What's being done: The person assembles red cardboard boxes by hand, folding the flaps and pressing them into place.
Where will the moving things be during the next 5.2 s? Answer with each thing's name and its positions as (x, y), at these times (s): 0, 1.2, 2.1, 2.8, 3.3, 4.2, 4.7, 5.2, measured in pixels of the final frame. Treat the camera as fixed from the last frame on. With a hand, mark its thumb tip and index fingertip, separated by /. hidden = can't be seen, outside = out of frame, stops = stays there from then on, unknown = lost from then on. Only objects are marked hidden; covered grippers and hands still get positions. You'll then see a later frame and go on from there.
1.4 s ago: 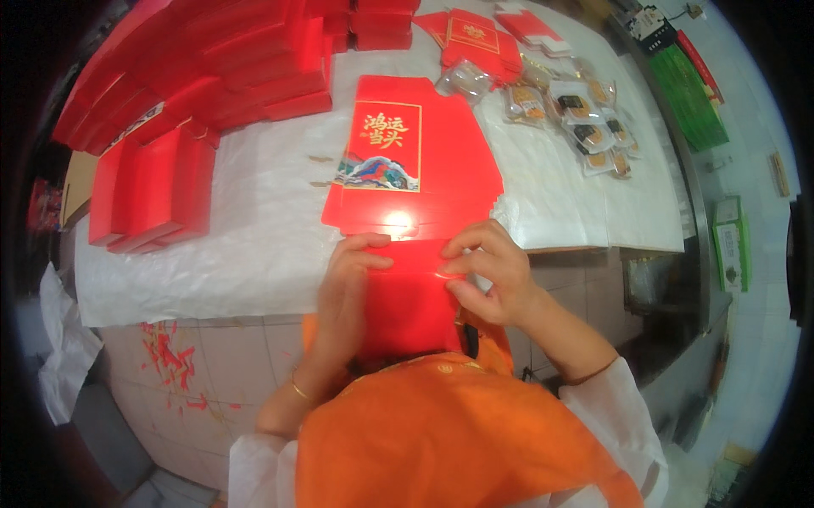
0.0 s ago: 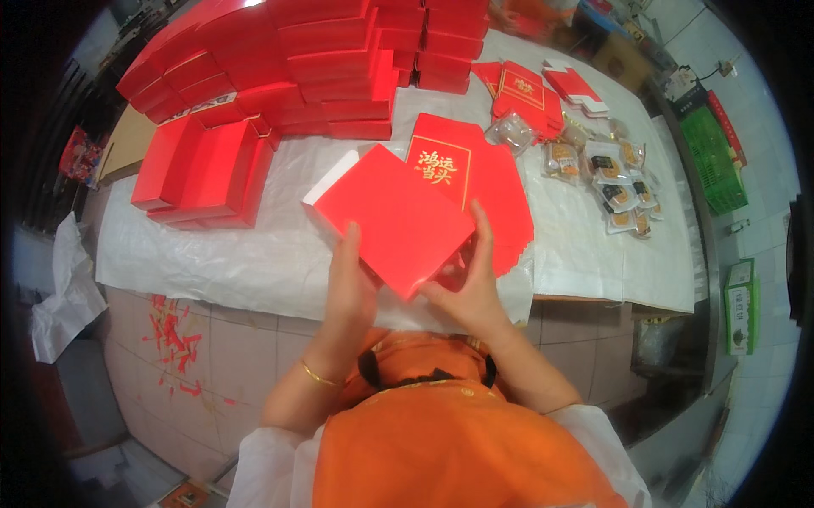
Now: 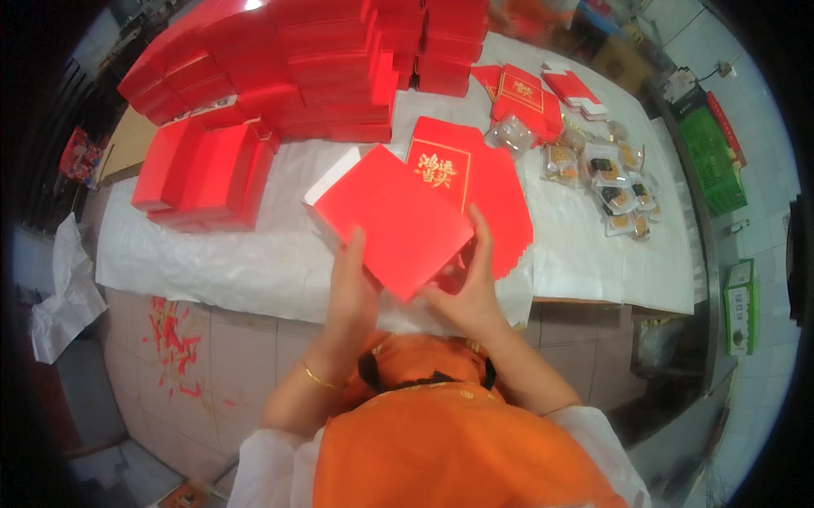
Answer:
red cardboard gift box: (394, 224) (397, 251) (336, 226) (317, 233) (313, 212) (314, 222) (317, 224) (318, 228)
mooncake in clear wrapper: (561, 164) (551, 159) (239, 213) (235, 222) (256, 210) hidden hidden hidden
left hand: (356, 231)/(372, 213) (393, 291)/(375, 257) (329, 262)/(304, 225) (329, 262)/(293, 211) (304, 247)/(262, 206) (281, 238)/(280, 214) (298, 248)/(281, 215) (306, 253)/(251, 217)
right hand: (421, 285)/(468, 209) (536, 165)/(556, 168) (348, 201)/(329, 189) (326, 218)/(302, 211) (357, 156)/(351, 124) (332, 191)/(326, 191) (337, 176)/(337, 176) (298, 211)/(297, 193)

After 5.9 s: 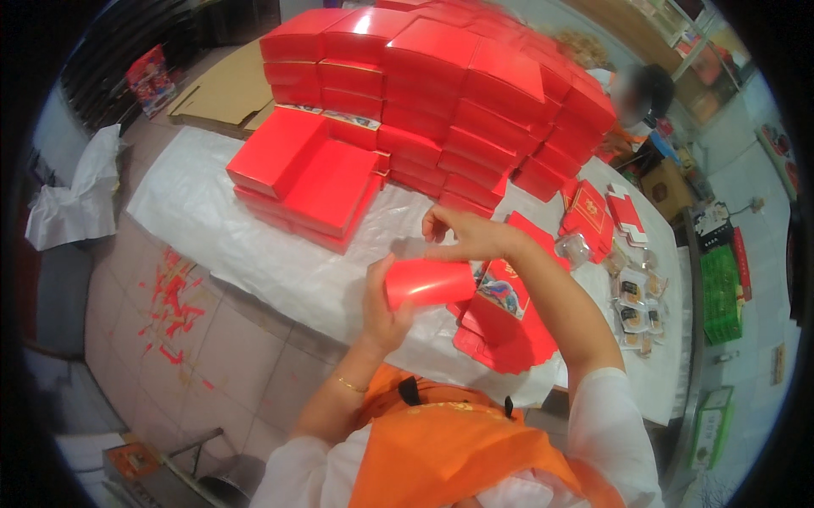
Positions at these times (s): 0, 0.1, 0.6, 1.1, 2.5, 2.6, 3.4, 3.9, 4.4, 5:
red cardboard gift box: (427, 284) (429, 283) (428, 279) (432, 286) (430, 287) (430, 288) (431, 282) (432, 281) (431, 276) (445, 278)
left hand: (409, 301)/(387, 255) (410, 298)/(398, 258) (406, 282)/(412, 267) (396, 277)/(405, 268) (401, 294)/(418, 280) (404, 298)/(419, 280) (401, 294)/(412, 269) (403, 290)/(413, 268) (404, 285)/(408, 257) (448, 285)/(471, 262)
right hand: (429, 262)/(428, 238) (444, 264)/(437, 238) (442, 292)/(426, 256) (440, 291)/(429, 250) (457, 291)/(441, 274) (458, 292)/(441, 274) (468, 284)/(473, 275) (468, 279)/(472, 274) (461, 285)/(458, 240) (446, 298)/(467, 236)

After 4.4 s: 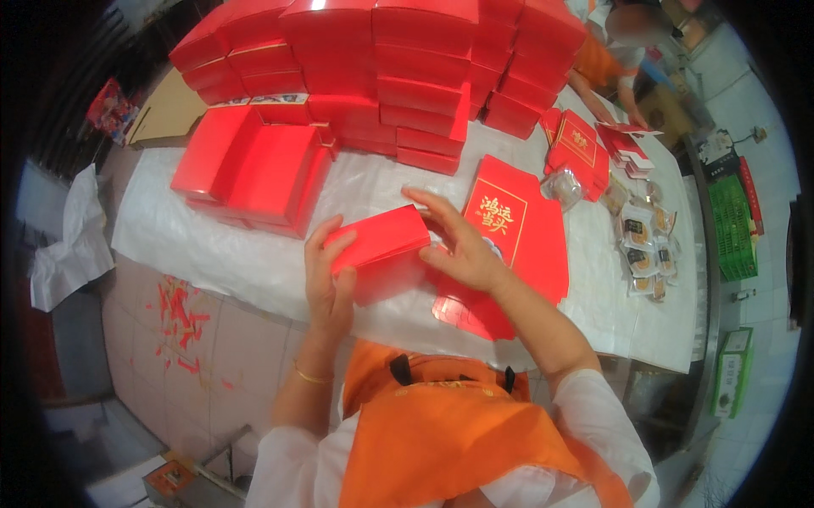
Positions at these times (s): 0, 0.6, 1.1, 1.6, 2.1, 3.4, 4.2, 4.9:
red cardboard gift box: (382, 250) (397, 249) (398, 251) (397, 252) (399, 253) (395, 252) (390, 252) (380, 233)
left hand: (353, 266)/(354, 234) (402, 259)/(425, 228) (402, 264)/(431, 232) (393, 261)/(428, 232) (398, 265)/(430, 236) (385, 266)/(387, 254) (369, 263)/(369, 250) (362, 279)/(344, 245)
right hand: (420, 255)/(408, 203) (407, 270)/(419, 197) (409, 272)/(419, 198) (413, 269)/(413, 207) (420, 270)/(412, 210) (413, 262)/(412, 244) (415, 261)/(405, 240) (399, 256)/(406, 226)

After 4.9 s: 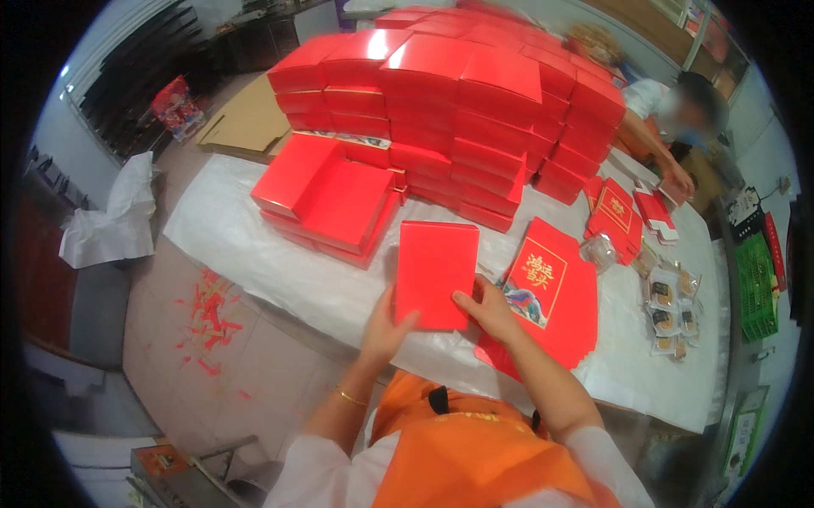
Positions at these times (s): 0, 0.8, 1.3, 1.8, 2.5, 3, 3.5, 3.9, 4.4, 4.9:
red cardboard gift box: (436, 276) (347, 183) stops
red cardboard gift box: (547, 298) (547, 298) (543, 301) (549, 304) (549, 348) (537, 373) (543, 375) (543, 379) (525, 361) (523, 371)
left hand: (416, 313)/(404, 281) (322, 229)/(321, 220) (484, 285)/(484, 275) (506, 281)/(504, 261) (476, 314)/(490, 300) (480, 352)/(494, 324) (470, 386)/(498, 323) (471, 437)/(511, 352) (465, 413)/(482, 345) (478, 430)/(483, 340)
right hand: (452, 297)/(460, 273) (476, 349)/(467, 333) (564, 324)/(572, 306) (552, 332)/(562, 311) (581, 347)/(598, 318) (559, 379)/(562, 362) (539, 416)/(529, 397) (539, 410)/(535, 398) (520, 401)/(556, 322) (520, 414)/(555, 328)

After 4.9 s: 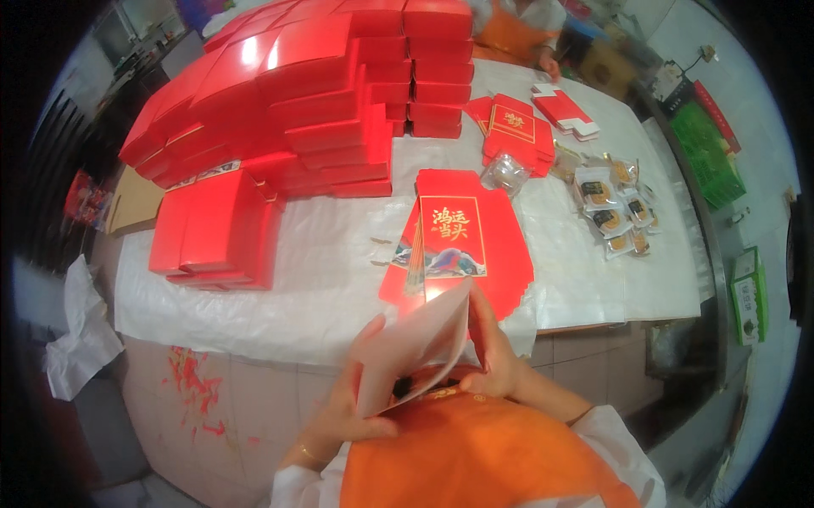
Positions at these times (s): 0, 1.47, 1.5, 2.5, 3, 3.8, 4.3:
red cardboard gift box: (415, 353) (436, 282) (439, 284) (448, 326) (448, 333) (446, 353) (461, 363)
left hand: (401, 422)/(381, 324) (429, 338)/(406, 300) (432, 342)/(410, 305) (414, 330)/(413, 296) (400, 316)/(418, 320) (402, 316)/(422, 309) (421, 365)/(433, 335)
right hand: (447, 389)/(458, 282) (460, 294)/(478, 251) (465, 294)/(483, 250) (494, 312)/(470, 290) (491, 311)/(479, 302) (474, 315)/(445, 304) (483, 327)/(475, 328)

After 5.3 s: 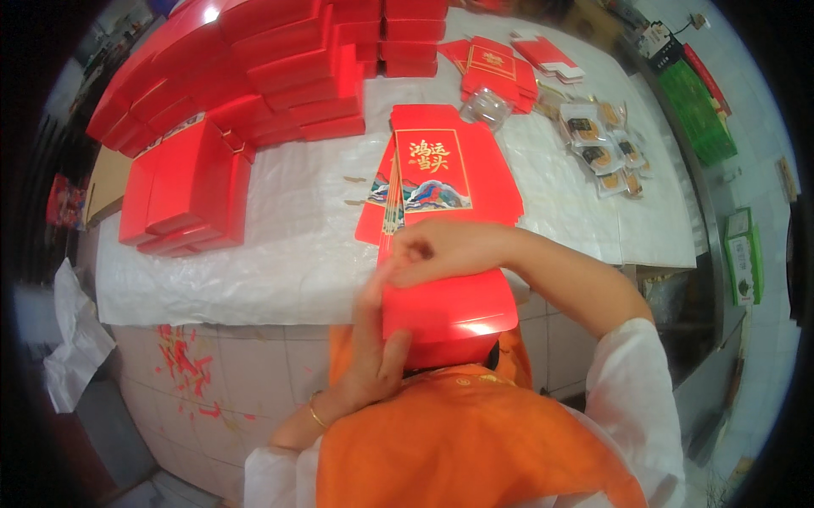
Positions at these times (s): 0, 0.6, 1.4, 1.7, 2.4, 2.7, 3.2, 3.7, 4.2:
red cardboard gift box: (445, 311) (443, 314) (434, 319) (436, 318) (437, 315) (440, 316) (438, 327) (436, 329) (444, 314)
left hand: (398, 332)/(389, 270) (401, 301)/(423, 275) (413, 297)/(430, 279) (412, 290)/(433, 281) (404, 284)/(429, 284) (402, 299)/(432, 298) (406, 321)/(432, 305) (419, 345)/(432, 308) (430, 329)/(425, 278)
right hand: (401, 284)/(423, 274) (464, 315)/(449, 268) (467, 294)/(445, 275) (467, 295)/(448, 271) (473, 299)/(448, 272) (479, 312)/(451, 281) (484, 328)/(449, 315) (477, 333)/(441, 324) (481, 348)/(441, 314)

